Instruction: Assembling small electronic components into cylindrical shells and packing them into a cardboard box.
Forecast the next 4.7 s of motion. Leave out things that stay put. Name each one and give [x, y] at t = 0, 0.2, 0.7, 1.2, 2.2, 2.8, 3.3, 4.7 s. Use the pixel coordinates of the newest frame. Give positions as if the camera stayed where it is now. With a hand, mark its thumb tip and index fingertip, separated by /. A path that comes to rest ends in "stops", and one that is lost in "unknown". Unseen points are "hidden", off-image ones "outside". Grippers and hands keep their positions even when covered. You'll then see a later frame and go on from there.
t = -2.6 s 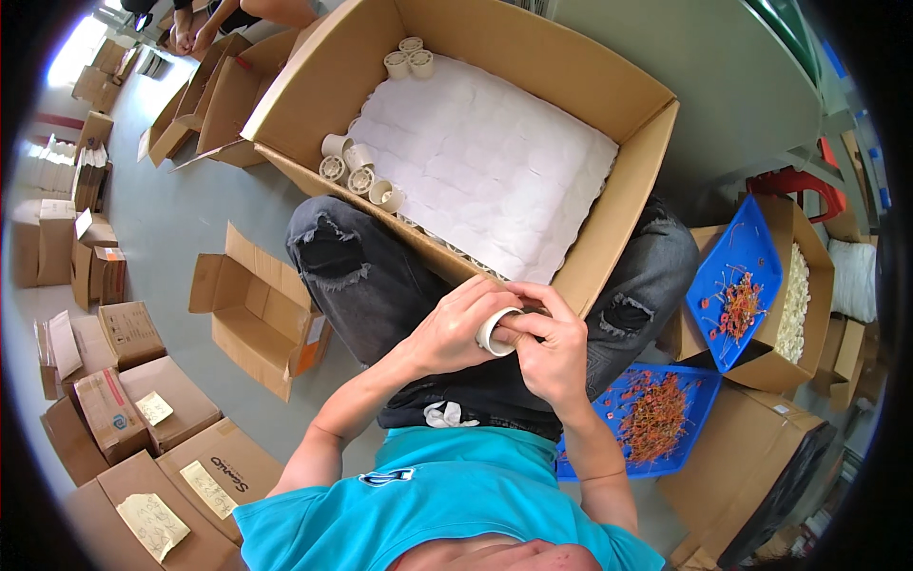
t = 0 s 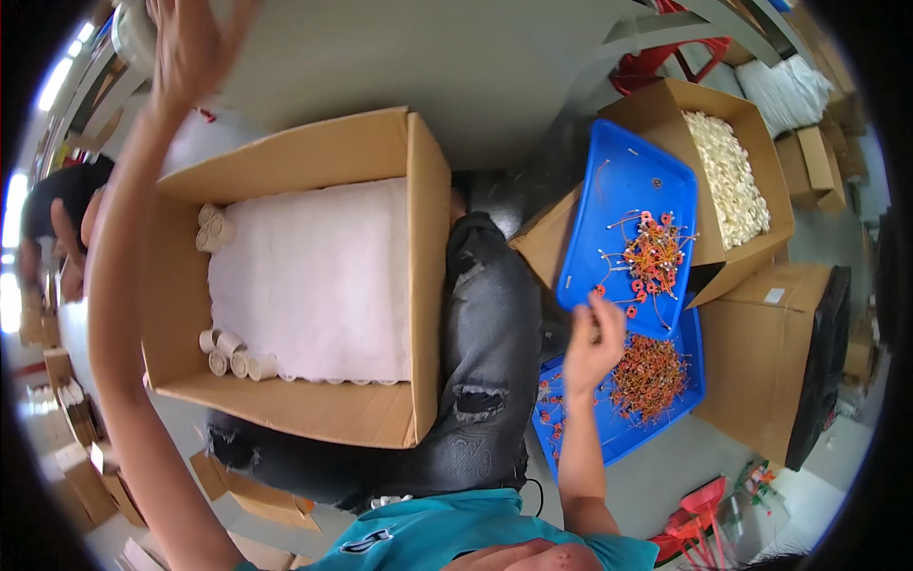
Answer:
white cylindrical plastic shell: [230, 343] [228, 336] [225, 317] [223, 300] [377, 473] [351, 462] [369, 456] [378, 460]
small red component with orange wires: hidden hidden [647, 303] [597, 313] [388, 461] [411, 439] [400, 488] hidden
left hand: outside [273, 225]/[269, 197] [266, 309]/[251, 299] [256, 323]/[245, 296] [396, 510]/[390, 480] [369, 450]/[328, 448] [388, 448]/[347, 441] [391, 460]/[364, 446]
right hand: [578, 312]/[594, 295] [618, 293]/[626, 284] [631, 300]/[640, 290] [593, 333]/[602, 317] [398, 457]/[388, 440] [436, 440]/[427, 426] [418, 487]/[407, 484] [380, 472]/[360, 465]

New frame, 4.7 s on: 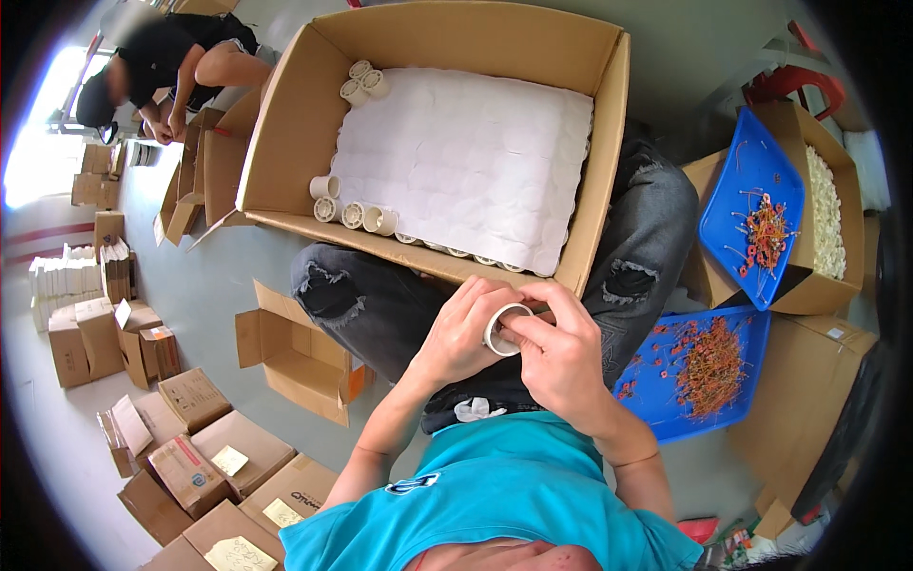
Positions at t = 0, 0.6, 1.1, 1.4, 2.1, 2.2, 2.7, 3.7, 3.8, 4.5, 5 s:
white cylindrical plastic shell: [506, 328] [511, 308] [539, 278] [545, 263] [497, 281] [493, 280] [467, 279] [486, 279] [485, 279] [482, 283] [476, 280]
left hand: [521, 332]/[516, 295] [508, 308]/[528, 269] [528, 296]/[557, 252] [538, 275]/[566, 229] [501, 298]/[509, 257] [493, 294]/[501, 254] [486, 295]/[480, 248] [479, 287]/[494, 246] [478, 285]/[493, 246] [481, 291]/[493, 252] [491, 297]/[491, 248]
right hand: [516, 334]/[504, 316] [527, 304]/[513, 291] [553, 291]/[543, 271] [551, 266]/[553, 243] [515, 285]/[500, 271] [506, 286]/[492, 273] [475, 280]/[467, 263] [489, 280]/[476, 269] [490, 279]/[477, 267] [482, 283]/[475, 271] [481, 284]/[473, 265]

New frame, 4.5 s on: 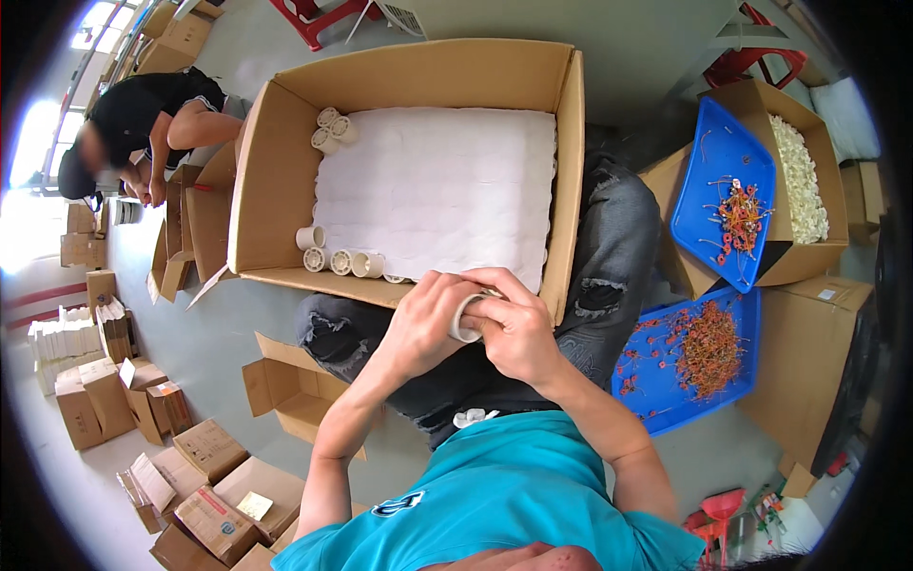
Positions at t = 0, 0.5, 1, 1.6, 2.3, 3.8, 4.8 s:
white cylindrical plastic shell: [469, 317] [463, 317] [469, 316] [464, 320] [469, 324] [485, 135] hidden
left hand: [471, 323]/[475, 288] [480, 328]/[473, 287] [482, 327]/[476, 282] [481, 324]/[472, 286] [476, 330]/[479, 291] [519, 159]/[494, 84] [346, 149]/[352, 120]
right hand: [470, 317]/[461, 309] [468, 320]/[459, 303] [476, 312]/[467, 296] [468, 322]/[459, 309] [470, 324]/[462, 317] [615, 253]/[633, 227] [683, 273]/[651, 271]

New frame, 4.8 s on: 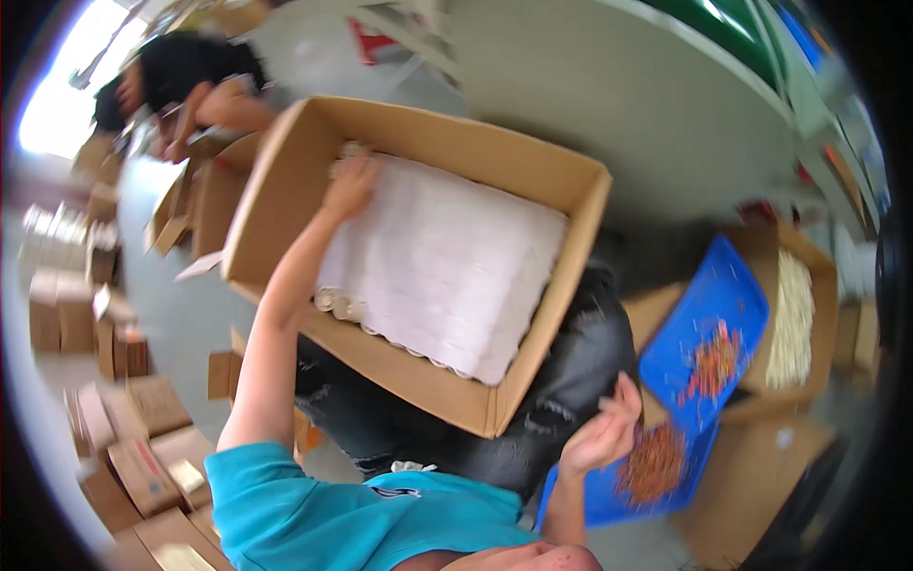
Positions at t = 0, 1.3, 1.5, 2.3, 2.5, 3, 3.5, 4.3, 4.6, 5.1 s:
white cylindrical plastic shell: hidden [405, 341] [406, 356] [410, 412] [409, 420] [403, 378] [407, 378] [409, 373] [417, 383] [421, 388]
small red component with orange wires: hidden hidden hidden [485, 402] [488, 398] [471, 423] [453, 422] [449, 416] [444, 399] hidden
left hand: [345, 187]/[358, 160] [425, 356]/[447, 319] [430, 370]/[445, 331] [425, 450]/[450, 416] [427, 447]/[447, 414] [442, 375]/[431, 354] [444, 377]/[433, 350] [440, 370]/[432, 345] [446, 378]/[440, 353] [447, 389]/[449, 364]
right hand: [627, 410]/[597, 400] [694, 371]/[705, 369] [691, 370]/[704, 366] [483, 413]/[485, 393] [498, 404]/[496, 387] [486, 439]/[486, 428] [469, 429]/[467, 418] [463, 425]/[464, 410] [451, 409]/[450, 393] [438, 388]/[435, 372]

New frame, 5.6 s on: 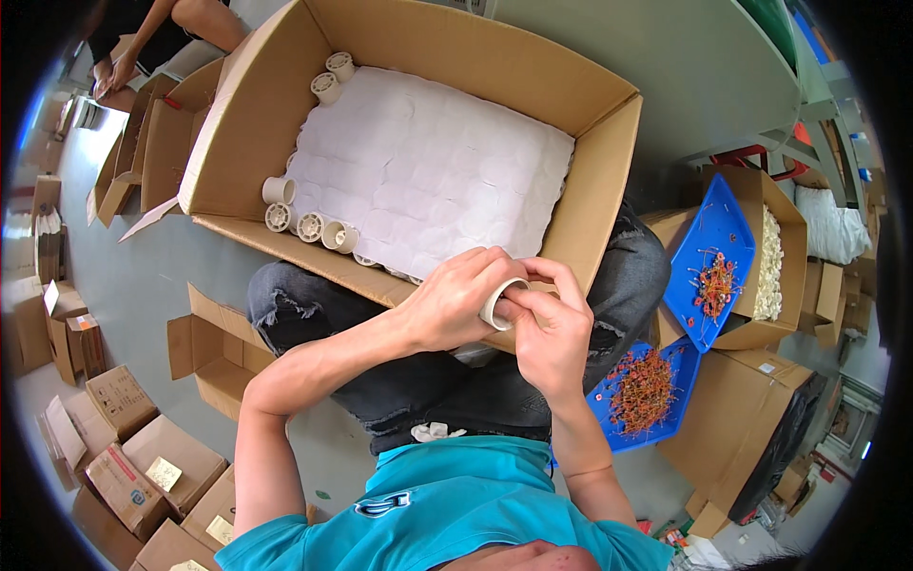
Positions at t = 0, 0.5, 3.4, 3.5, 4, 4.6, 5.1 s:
white cylindrical plastic shell: [278, 190] [278, 190] [393, 139] [509, 222] [497, 264] [498, 301] [524, 328]
small red component with orange wires: hidden hidden hidden hidden hidden [538, 308] [578, 271]
left hand: [507, 314]/[519, 285] [502, 314]/[517, 286] [409, 166]/[398, 125] [504, 251]/[502, 187] [492, 221]/[519, 237] [503, 338]/[504, 278] [539, 361]/[537, 299]
right hand: [503, 305]/[503, 287] [499, 307]/[500, 290] [703, 300]/[705, 302] [733, 323]/[738, 321] [694, 307]/[703, 293] [542, 314]/[541, 279] [583, 282]/[582, 264]

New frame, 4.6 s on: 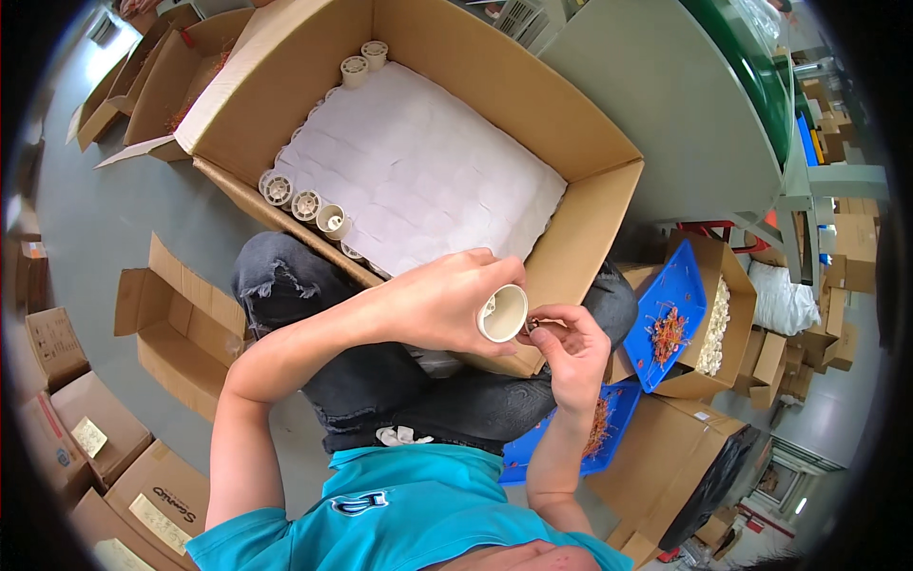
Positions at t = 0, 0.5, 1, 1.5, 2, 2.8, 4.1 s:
white cylindrical plastic shell: [501, 313] [521, 341] [519, 286] [515, 298] [513, 310] [510, 310] [488, 295]
small red component with orange wires: [532, 325] [570, 298] [620, 319] [561, 341] [538, 326] hidden hidden
left hand: [505, 347]/[515, 292] [531, 373]/[539, 316] [510, 303]/[538, 244] [520, 309]/[535, 272] [514, 313]/[525, 280] [515, 321]/[521, 282] [486, 293]/[504, 267]
right hand: [535, 331]/[540, 300] [572, 309]/[575, 293] [625, 342]/[643, 325] [559, 355]/[579, 348] [539, 336]/[549, 322] [507, 315]/[515, 298] [491, 295]/[491, 286]

